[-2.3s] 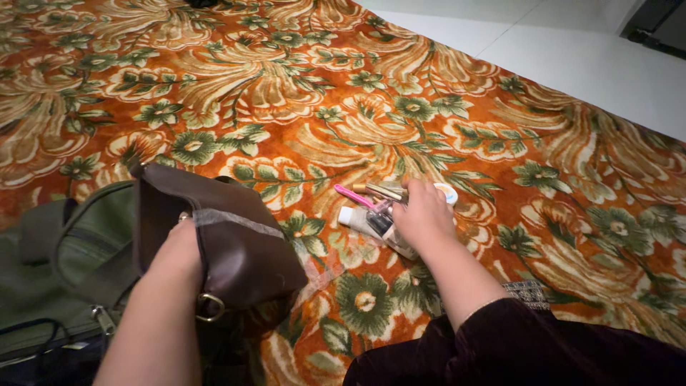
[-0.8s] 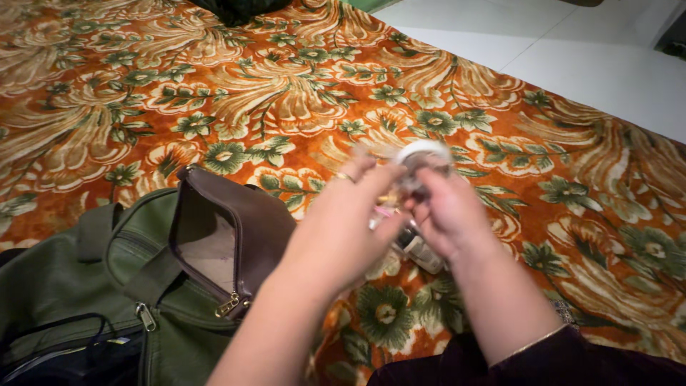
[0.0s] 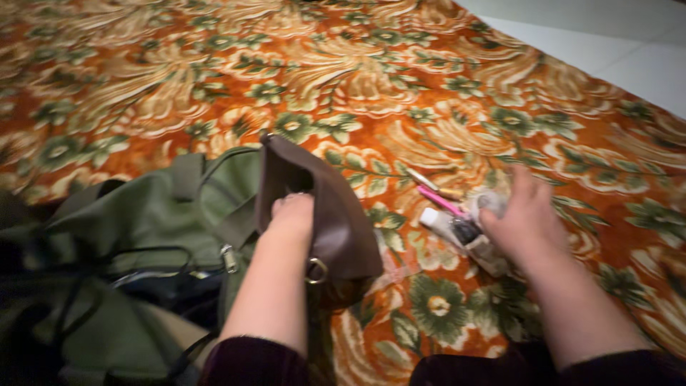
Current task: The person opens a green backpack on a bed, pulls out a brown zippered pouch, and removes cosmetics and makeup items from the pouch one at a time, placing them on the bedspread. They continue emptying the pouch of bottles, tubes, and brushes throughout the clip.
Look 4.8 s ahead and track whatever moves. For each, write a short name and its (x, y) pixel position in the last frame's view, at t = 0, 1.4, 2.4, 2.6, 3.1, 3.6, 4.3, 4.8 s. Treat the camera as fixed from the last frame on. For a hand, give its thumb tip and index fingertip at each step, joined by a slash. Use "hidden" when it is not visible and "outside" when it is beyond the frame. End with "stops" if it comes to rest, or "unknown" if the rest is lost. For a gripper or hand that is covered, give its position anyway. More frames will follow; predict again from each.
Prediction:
brown zippered pouch: (325, 220) (344, 236) (332, 214) (339, 206) (340, 205) (334, 215) (334, 215) (320, 213)
gold cosmetic bottle: hidden (504, 151) hidden hidden hidden (527, 191) stops
clear slim bottle: hidden hidden hidden hidden hidden (259, 151) (540, 175) (499, 201)
left hand: (310, 210)/(310, 207) (376, 146)/(348, 117) (320, 230)/(318, 220) (338, 223)/(328, 217) (343, 221)/(330, 218) (272, 168)/(255, 172) (467, 228)/(460, 185) (297, 211)/(300, 203)
right hand: (482, 214)/(517, 165) (500, 180)/(510, 172) (491, 207)/(502, 171) (488, 207)/(496, 176) (479, 206)/(480, 182) (451, 201)/(447, 177) (517, 192)/(512, 188) (498, 228)/(519, 210)

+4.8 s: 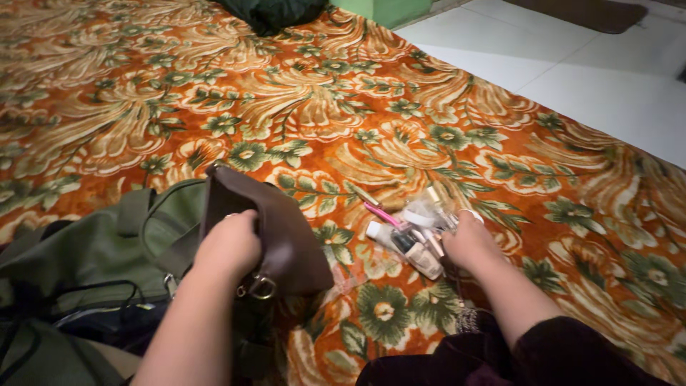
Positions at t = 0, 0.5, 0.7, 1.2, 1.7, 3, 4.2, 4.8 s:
red bottle with shiny cap: (247, 216) (247, 216) (247, 216) hidden hidden hidden hidden (413, 214)
left hand: (250, 234)/(254, 227) (270, 259)/(270, 244) (287, 246)/(288, 241) (291, 261)/(282, 259) (249, 251)/(217, 246) (239, 234)/(231, 227) (245, 203)/(237, 202) (388, 192)/(373, 184)
right hand: (441, 233)/(460, 215) (425, 226)/(433, 204) (419, 223)/(427, 205) (415, 219)/(420, 204) (408, 223)/(412, 210) (432, 232)/(442, 199) (402, 228)/(398, 214) (378, 233)/(371, 188)

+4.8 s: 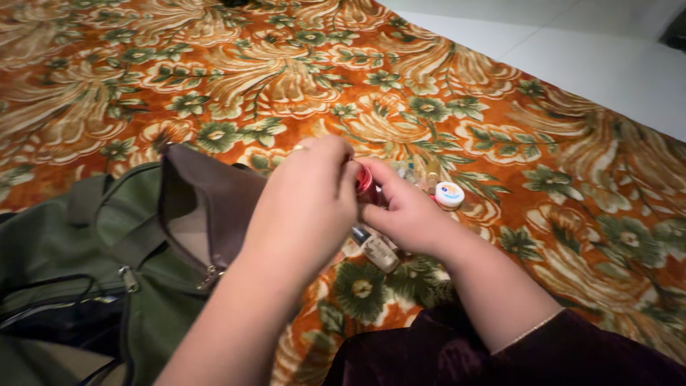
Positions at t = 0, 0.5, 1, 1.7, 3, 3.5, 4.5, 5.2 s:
brown zippered pouch: (212, 209) (235, 221) (256, 213) (213, 212) (213, 212) (213, 212) (243, 221) (208, 213)
red bottle with shiny cap: (364, 180) (406, 191) (431, 263) stops
black and gold mascara tube: hidden hidden hidden hidden (308, 160) (350, 157) (381, 193) (385, 202)
left hand: (354, 164)/(339, 156) (206, 205)/(194, 199) (266, 229)/(254, 223) (216, 183)/(198, 187) (311, 200)/(314, 174) (349, 217)/(330, 170) (250, 250)/(257, 231) (176, 178)/(136, 191)
right hand: (352, 208)/(344, 162) (412, 215)/(426, 186) (417, 213)/(431, 179) (395, 198)/(409, 171) (398, 199)/(412, 173) (348, 184)/(340, 193) (382, 212)/(389, 198) (375, 203)/(377, 195)

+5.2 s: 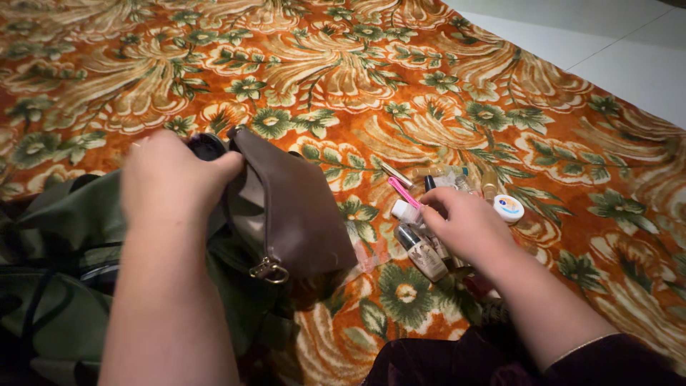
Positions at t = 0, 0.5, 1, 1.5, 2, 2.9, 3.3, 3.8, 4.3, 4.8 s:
brown zippered pouch: (287, 209) (287, 209) (288, 207) (309, 198) (284, 213) (284, 213) (282, 212) (296, 204) (307, 196) (302, 203)
round black compact: (207, 148) (461, 177) (458, 213) stops
left hand: (236, 163)/(196, 171) (430, 216)/(414, 151) (267, 200)/(263, 193) (303, 223)/(305, 208) (232, 184)/(203, 173) (212, 146)/(200, 141) (270, 223)/(266, 217) (290, 222)/(285, 218) (304, 217)/(298, 216) (298, 189)/(292, 194)
right hand: (425, 211)/(425, 203) (443, 170)/(434, 166) (438, 213)/(468, 204) (437, 207)/(459, 190) (435, 194)/(451, 177) (460, 193)/(476, 173) (452, 207)/(465, 182) (446, 209)/(449, 189) (440, 210)/(442, 193) (435, 204)/(435, 191)

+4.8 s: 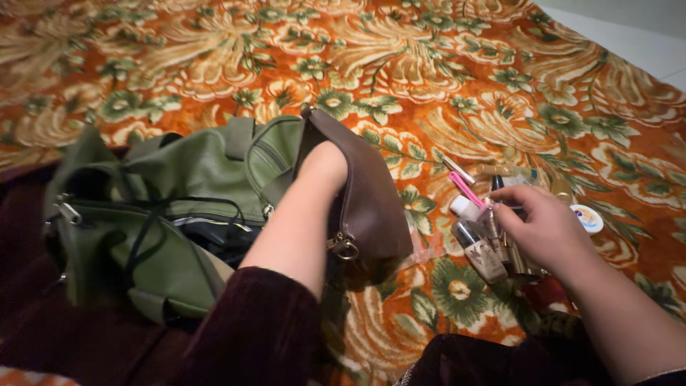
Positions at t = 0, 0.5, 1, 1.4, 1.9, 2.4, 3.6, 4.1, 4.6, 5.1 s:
brown zippered pouch: (362, 190) (370, 202) (370, 202) (370, 202) (370, 202) (370, 202) (370, 185) (377, 209) (377, 209) (333, 198)
beige makeup tube: hidden (410, 136) (554, 168) (509, 197) (514, 193) (522, 188) stops
metallic pink lip gloss tube: hidden (397, 101) (477, 165) (469, 178) (492, 165) (502, 204) (462, 225) stops
thin makeup brush: hidden hidden hidden hidden hidden hidden hidden (402, 151) (503, 173) hidden
left hand: (353, 175)/(346, 180) (392, 125)/(379, 124) (474, 182)/(451, 177) (465, 194)/(446, 191) (476, 186)/(465, 170) (352, 96)/(351, 92) (356, 169)/(355, 168) (385, 114)/(349, 125) (330, 117)/(319, 104) (279, 168)/(277, 173)
right hand: (496, 209)/(496, 196) (487, 183)/(459, 184) (537, 168)/(527, 165) (524, 218)/(529, 203) (483, 185)/(460, 181) (504, 216)/(518, 213) (485, 217)/(487, 207) (482, 195)/(465, 181) (507, 192)/(503, 180) (497, 224)/(499, 209)

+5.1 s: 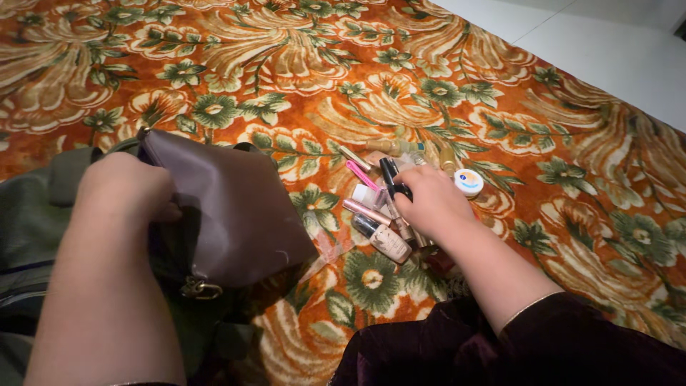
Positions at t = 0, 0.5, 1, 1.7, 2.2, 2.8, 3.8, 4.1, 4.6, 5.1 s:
brown zippered pouch: (230, 211) (250, 204) (258, 198) (244, 153) (265, 177) (214, 195) (253, 202) (279, 184) (288, 179) (275, 178)
small dark-capped cosmetic bottle: hidden hidden hidden hidden hidden (364, 137) (394, 174) (376, 155) stops
left hand: (163, 192)/(164, 196) (244, 221)/(241, 220) (257, 225)/(252, 223) (266, 197)/(264, 191) (245, 165)/(241, 151) (375, 136)/(347, 120) (263, 208)/(254, 197) (295, 217)/(288, 196) (304, 212)/(300, 198) (238, 171)/(237, 156)
right hand: (398, 198)/(399, 183) (389, 198)/(390, 184) (386, 199)/(385, 188) (284, 225)/(232, 175) (329, 165)/(300, 141) (367, 168)/(376, 83) (389, 192)/(390, 167) (339, 225)/(322, 188) (328, 223)/(304, 188) (323, 225)/(293, 183)

